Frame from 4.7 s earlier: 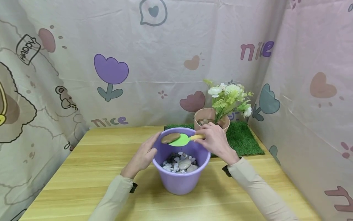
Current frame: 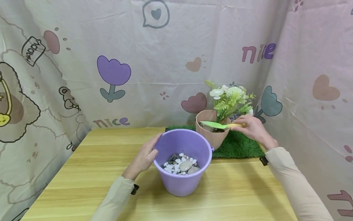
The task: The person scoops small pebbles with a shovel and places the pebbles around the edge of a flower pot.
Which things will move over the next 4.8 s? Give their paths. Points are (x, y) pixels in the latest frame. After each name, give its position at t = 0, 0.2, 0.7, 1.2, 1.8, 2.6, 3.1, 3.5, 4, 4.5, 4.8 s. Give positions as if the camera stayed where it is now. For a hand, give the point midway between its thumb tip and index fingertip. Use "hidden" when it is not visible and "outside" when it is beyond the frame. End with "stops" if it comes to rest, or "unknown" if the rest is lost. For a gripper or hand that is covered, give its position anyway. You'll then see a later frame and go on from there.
green shovel with orange handle: (222, 126) (214, 131) (199, 141) (196, 150) (198, 160) (187, 154) (188, 151) (186, 148) (187, 144) stops
oval light gray pebble: (185, 166) (185, 166) (185, 166) (185, 166) (185, 165) (180, 156) (178, 150) (178, 148) (174, 145) stops
right hand: (229, 128) (222, 132) (207, 141) (202, 148) (202, 154) (192, 151) (192, 149) (191, 147) (191, 144) stops

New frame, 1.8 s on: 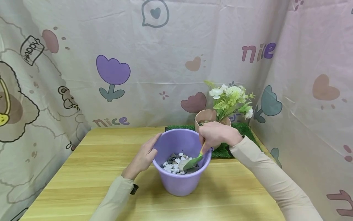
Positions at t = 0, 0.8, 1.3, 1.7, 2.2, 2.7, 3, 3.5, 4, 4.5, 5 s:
green shovel with orange handle: (197, 160) (187, 154) (187, 150) (185, 148) (187, 144) (187, 145) (185, 144) (186, 143) (186, 143) (190, 143) (200, 137)
oval light gray pebble: (184, 165) (180, 155) (177, 150) (177, 148) (173, 145) (173, 145) (171, 143) (170, 142) (170, 142) (173, 141) (185, 134)
right hand: (201, 153) (192, 151) (191, 148) (190, 147) (191, 144) (191, 143) (191, 143) (190, 142) (191, 141) (196, 141) (209, 136)

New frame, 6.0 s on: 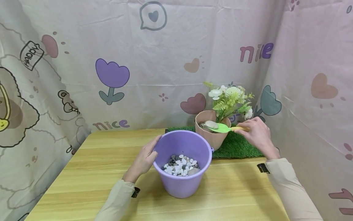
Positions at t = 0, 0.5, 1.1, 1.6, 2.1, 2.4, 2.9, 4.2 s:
green shovel with orange handle: (227, 129) (230, 131) (229, 130) (225, 131) (215, 132) (211, 133) (218, 129) (245, 137)
oval light gray pebble: (211, 125) (217, 125) (219, 129) stops
right hand: (235, 129) (239, 132) (238, 131) (233, 133) (223, 135) (219, 135) (225, 136) (248, 147)

